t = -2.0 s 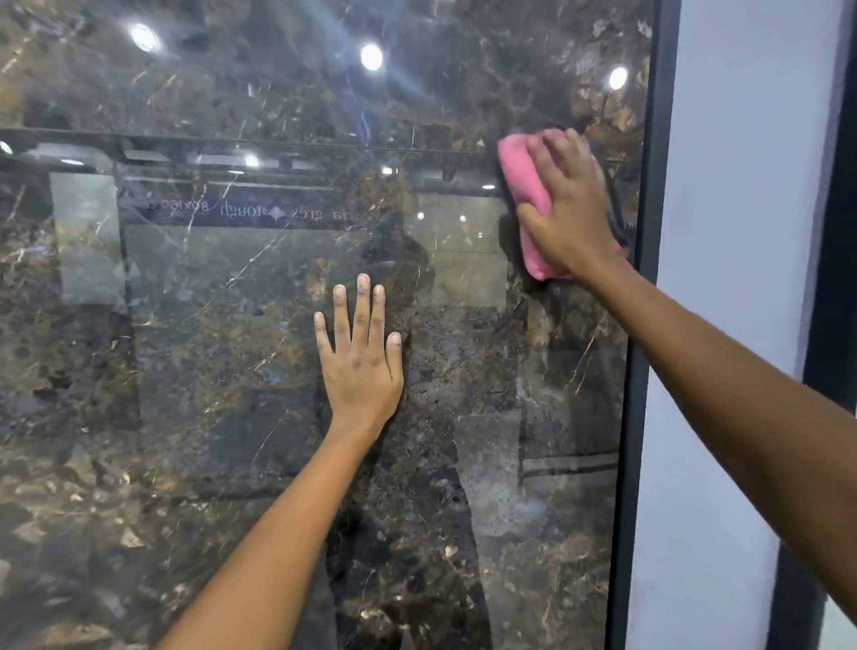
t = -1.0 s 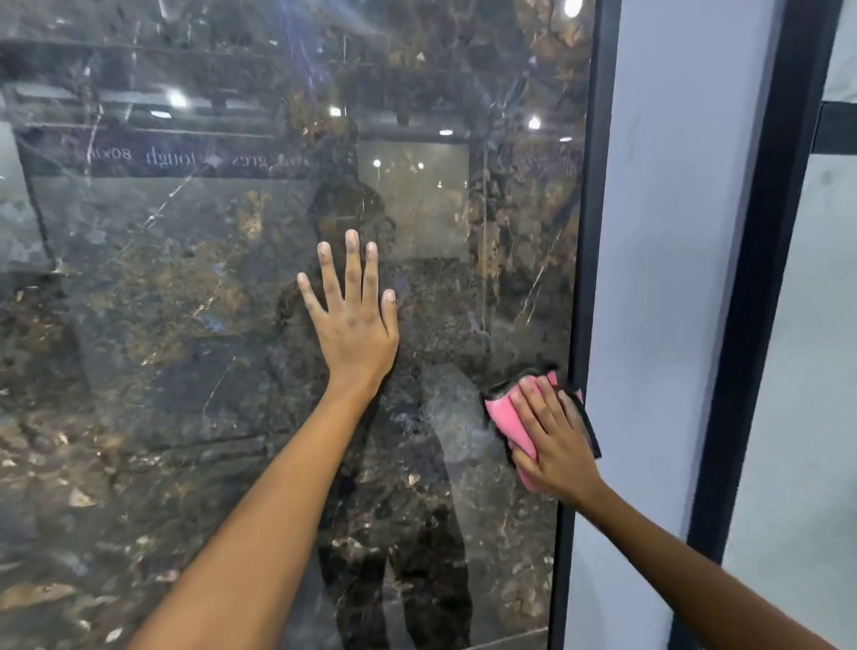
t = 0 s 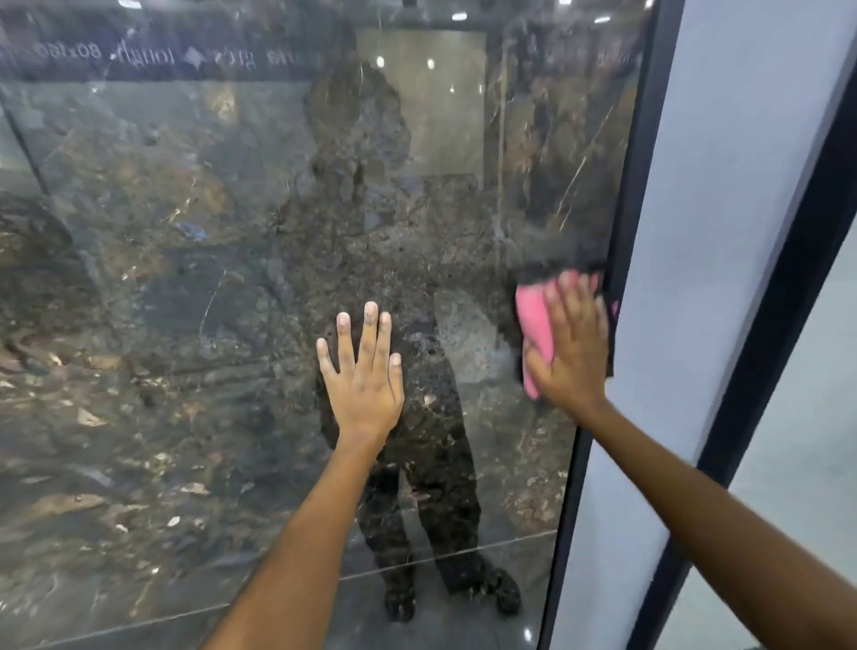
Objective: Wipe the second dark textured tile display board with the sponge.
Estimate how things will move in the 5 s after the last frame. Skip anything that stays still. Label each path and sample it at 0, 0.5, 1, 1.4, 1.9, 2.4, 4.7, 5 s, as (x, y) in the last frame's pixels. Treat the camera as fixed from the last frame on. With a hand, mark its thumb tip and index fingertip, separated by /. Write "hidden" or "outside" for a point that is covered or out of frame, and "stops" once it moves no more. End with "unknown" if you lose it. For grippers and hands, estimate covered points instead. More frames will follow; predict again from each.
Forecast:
pink cleaning sponge cloth with black trim: (560, 332) (480, 386) (565, 377) (531, 399) (521, 402) (508, 479) (321, 580) (355, 577)
left hand: (388, 351)/(373, 310) (389, 360)/(375, 320) (393, 371)/(378, 332) (393, 380)/(378, 341) (395, 446)/(385, 412) (396, 453)/(388, 419) (187, 512)/(165, 476) (149, 527)/(125, 489)
right hand: (527, 354)/(547, 299) (454, 408)/(423, 384) (533, 385)/(563, 344) (494, 404)/(489, 364) (507, 423)/(485, 398) (479, 497)/(468, 460) (354, 527)/(342, 541) (358, 557)/(390, 559)

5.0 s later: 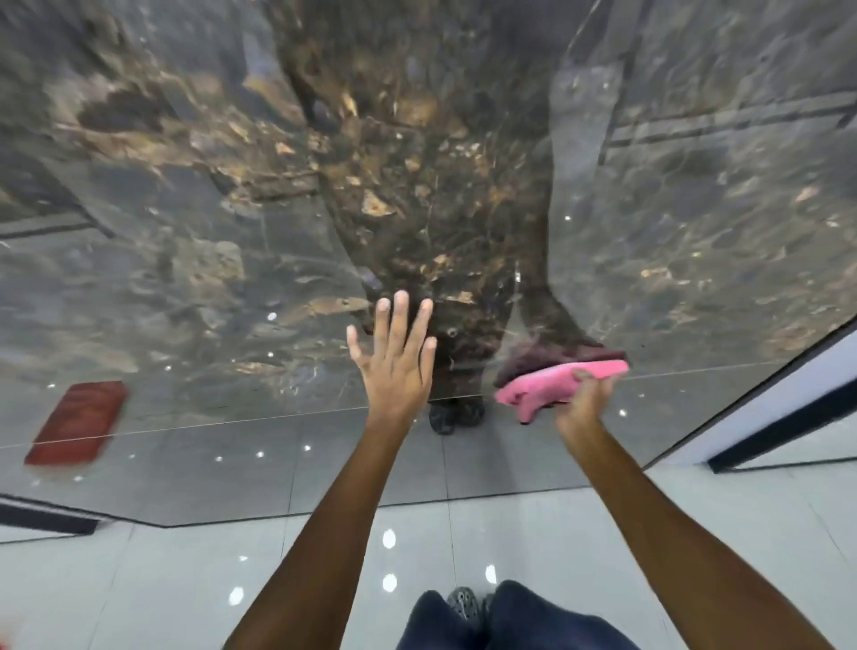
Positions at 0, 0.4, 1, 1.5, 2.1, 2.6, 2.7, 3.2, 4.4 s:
pink cleaning sponge cloth with black trim: (558, 383) (479, 395) (401, 398) (315, 409) (265, 421) (104, 426) (173, 422) (74, 431) (3, 447)
left hand: (412, 332)/(392, 293) (290, 312)/(223, 280) (175, 341)/(111, 309) (15, 330)/outside outside outside outside outside outside
right hand: (570, 368)/(587, 370) (498, 378)/(505, 381) (407, 377)/(447, 378) (310, 396)/(348, 396) (252, 402)/(300, 410) (115, 415)/(166, 414) (157, 406)/(210, 411) (74, 424)/(125, 423) outside

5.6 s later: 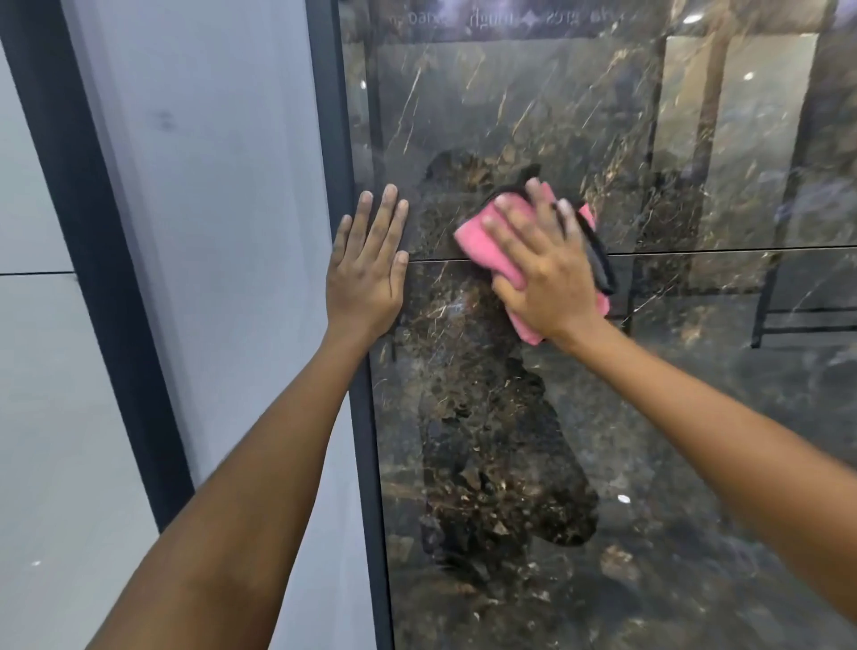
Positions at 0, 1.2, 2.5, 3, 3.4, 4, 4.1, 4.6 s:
pink cleaning sponge cloth with black trim: (536, 260) (468, 514) (529, 463) (519, 528) (492, 578) outside outside (571, 517)
left hand: (393, 248)/(393, 202) (390, 324)/(391, 282) (407, 465)/(396, 427) (409, 504)/(396, 467) (419, 562)/(411, 529) (419, 570)/(411, 543) (418, 571)/(407, 543) (459, 476)/(432, 445)
right hand: (488, 294)/(474, 244) (479, 526)/(442, 522) (507, 468)/(503, 438) (498, 564)/(472, 539) (477, 615)/(448, 605) unknown

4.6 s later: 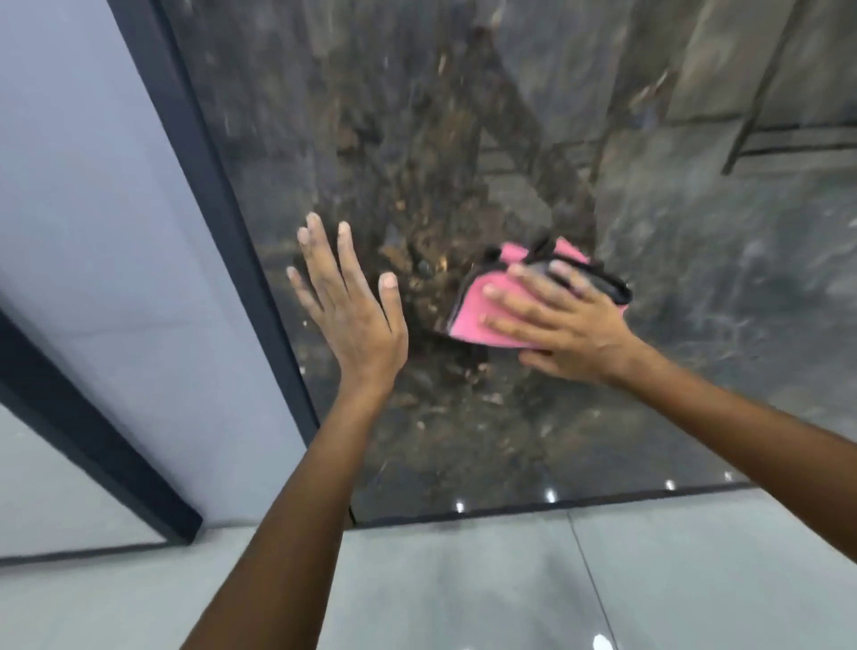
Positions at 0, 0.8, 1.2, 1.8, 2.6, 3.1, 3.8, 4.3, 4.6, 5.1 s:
pink cleaning sponge cloth with black trim: (536, 298) (638, 44) (582, 33) (631, 282) outside (674, 99) (627, 387) (557, 451) (551, 355) (495, 465)
left hand: (380, 251)/(335, 207) outside outside (419, 125)/(383, 36) outside (480, 202)/(458, 134) (476, 286)/(463, 235) (470, 327)/(460, 283) (463, 371)/(457, 334) (459, 387)/(453, 354)
right hand: (523, 314)/(495, 277) (619, 80)/outside (560, 140)/(505, 67) (615, 286)/(572, 252) outside (626, 159)/(613, 93) (609, 369)/(577, 368) (575, 449)/(523, 450) (539, 393)/(513, 378) (503, 486)/(459, 493)

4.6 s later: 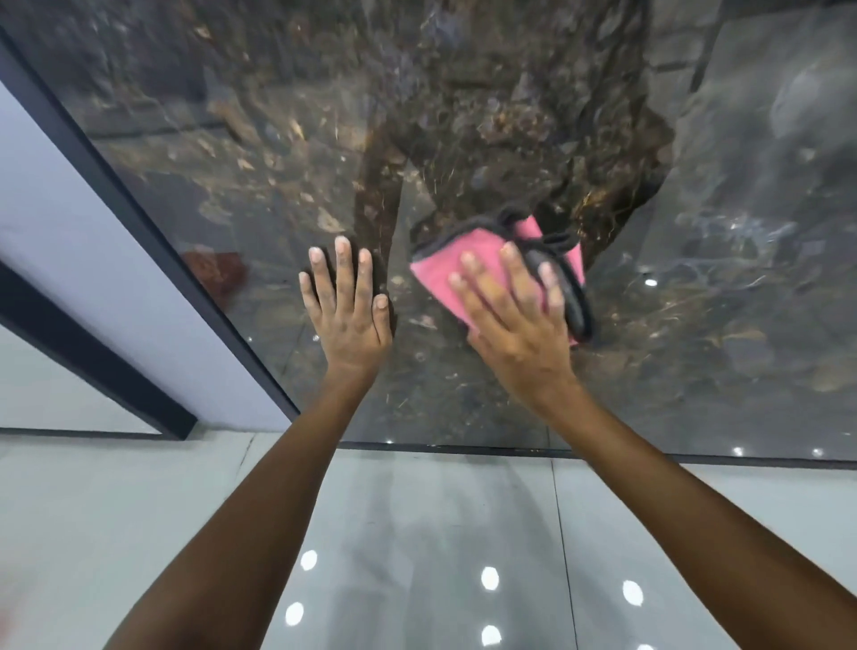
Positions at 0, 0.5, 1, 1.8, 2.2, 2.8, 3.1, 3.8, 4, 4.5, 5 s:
pink cleaning sponge cloth with black trim: (503, 281) (458, 408) (549, 416) outside hidden outside hidden outside outside (856, 192) (702, 325)
left hand: (376, 292)/(356, 244) (379, 312)/(362, 271) (387, 316)/(366, 275) outside outside outside outside outside outside outside (557, 60)/outside
right hand: (490, 329)/(445, 306) (464, 431)/(415, 431) (570, 420)/(514, 415) (696, 51)/outside unknown

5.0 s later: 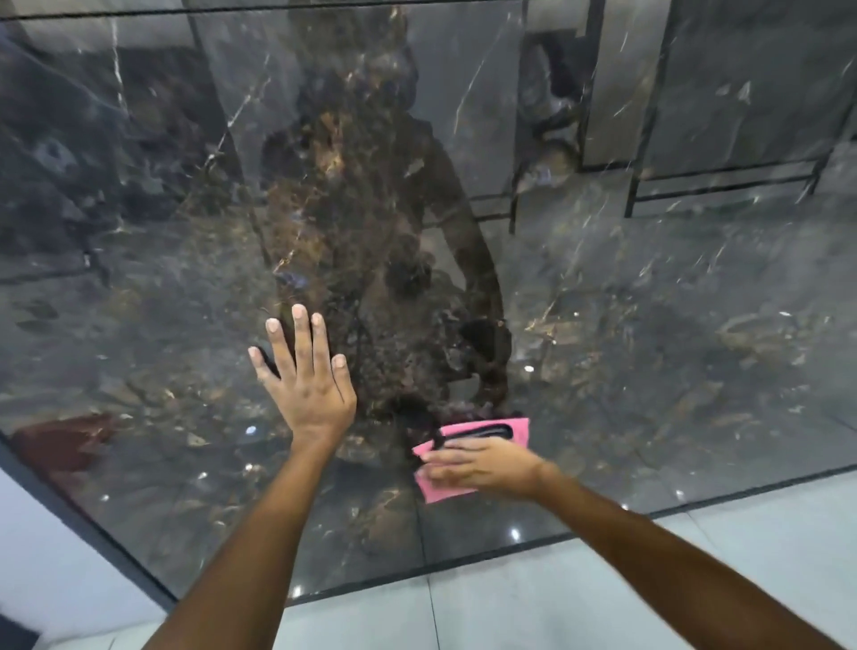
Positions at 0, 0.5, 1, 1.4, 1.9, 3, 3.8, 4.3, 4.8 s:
pink cleaning sponge cloth with black trim: (471, 457) (493, 303) (520, 144) (641, 193) (509, 304) (435, 487) (609, 458) (623, 463) (549, 526)
left hand: (332, 347)/(306, 305) (379, 160)/(346, 97) (378, 170)/(345, 103) (395, 240)/(369, 183) (393, 360)/(385, 321) (371, 465)/(369, 435) (443, 436)/(438, 407) (444, 445)/(441, 417) (447, 456)/(446, 429)
right hand: (483, 446)/(431, 447) (488, 335)/(454, 281) (512, 198)/(499, 111) (573, 245)/(635, 174) (484, 336)/(496, 272) (448, 509)/(408, 498) (592, 451)/(620, 447) (629, 449)/(644, 448) (595, 490)/(590, 489)

